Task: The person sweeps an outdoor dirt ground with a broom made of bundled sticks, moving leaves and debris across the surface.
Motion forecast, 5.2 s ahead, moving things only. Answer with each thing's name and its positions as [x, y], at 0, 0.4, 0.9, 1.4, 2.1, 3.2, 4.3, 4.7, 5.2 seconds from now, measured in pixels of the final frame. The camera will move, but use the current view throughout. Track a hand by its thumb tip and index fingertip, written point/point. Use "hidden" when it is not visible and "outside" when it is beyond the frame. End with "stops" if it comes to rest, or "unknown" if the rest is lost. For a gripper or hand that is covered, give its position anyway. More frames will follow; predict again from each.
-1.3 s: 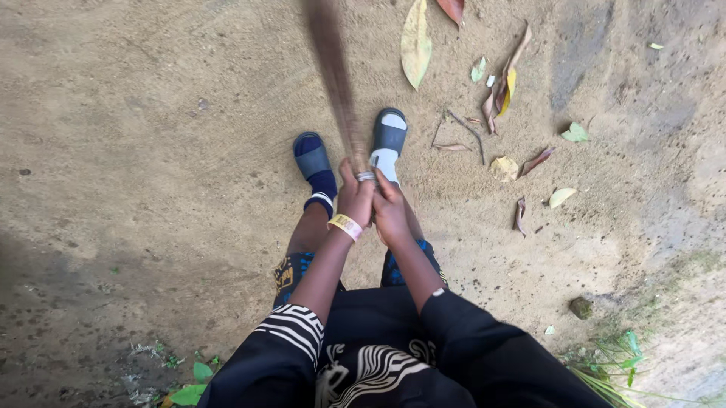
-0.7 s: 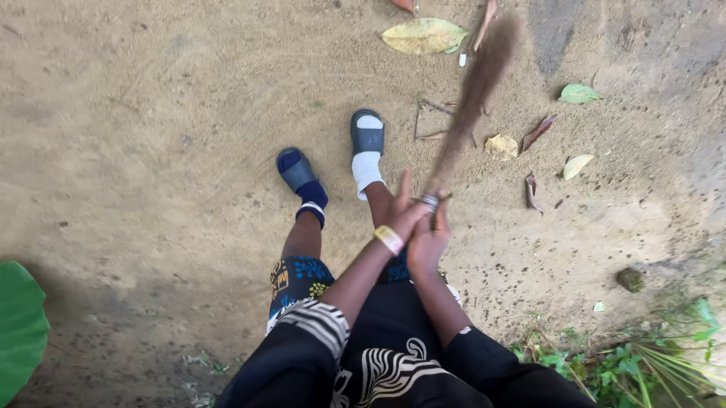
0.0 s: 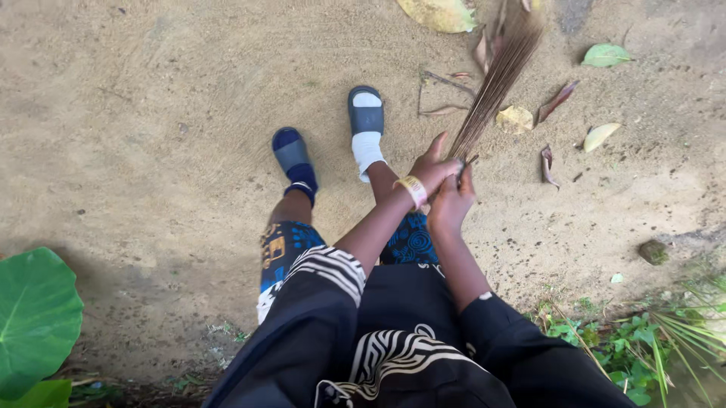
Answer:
bundled stick broom: [490, 93] [238, 47] [385, 38] [154, 17] [93, 29] [68, 38] outside outside outside
left hand: [457, 165]/[442, 133] [310, 130]/[305, 117] [369, 143]/[376, 128] [213, 104]/[220, 93] [193, 135]/[194, 122] [157, 90]/[168, 88] [212, 56]/[216, 57] [74, 87]/[91, 97] [84, 70]/[107, 81]
right hand: [447, 172]/[459, 155] [311, 139]/[313, 111] [358, 150]/[367, 132] [219, 116]/[224, 89] [169, 138]/[167, 107] [151, 112]/[159, 109] [220, 68]/[215, 68] [26, 93]/[21, 66] [84, 86]/[96, 76]

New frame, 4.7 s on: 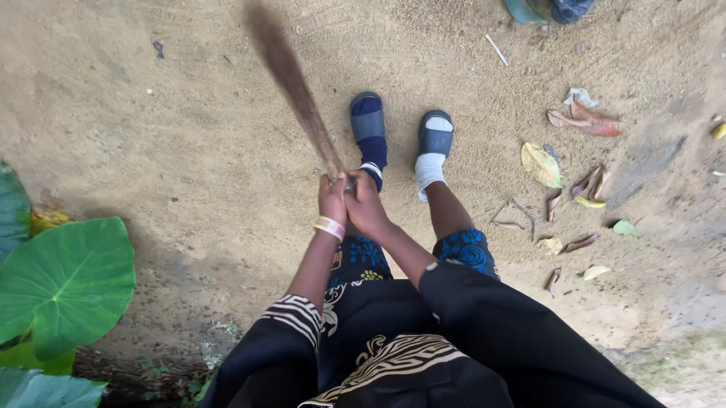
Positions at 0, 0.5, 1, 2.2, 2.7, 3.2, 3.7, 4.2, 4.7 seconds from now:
bundled stick broom: [297, 96] [414, 99] [327, 80] [499, 81] [430, 64] [450, 82] [615, 97] outside outside
long dark green leaf: [524, 11] [524, 11] [524, 11] [524, 11] [524, 11] [524, 11] [680, 13] [658, 5] [658, 5]
left hand: [346, 173]/[343, 177] [389, 187]/[382, 186] [352, 139]/[358, 142] [464, 168]/[455, 162] [450, 123]/[433, 116] [480, 170]/[473, 167] [570, 189]/[559, 190] [497, 45]/[490, 54] [521, 72]/[494, 33]
right hand: [344, 186]/[352, 171] [380, 194]/[389, 189] [352, 161]/[362, 142] [457, 177]/[468, 169] [451, 134]/[451, 128] [483, 189]/[487, 176] [567, 197]/[572, 190] [502, 65]/[505, 55] [515, 83]/[524, 74]

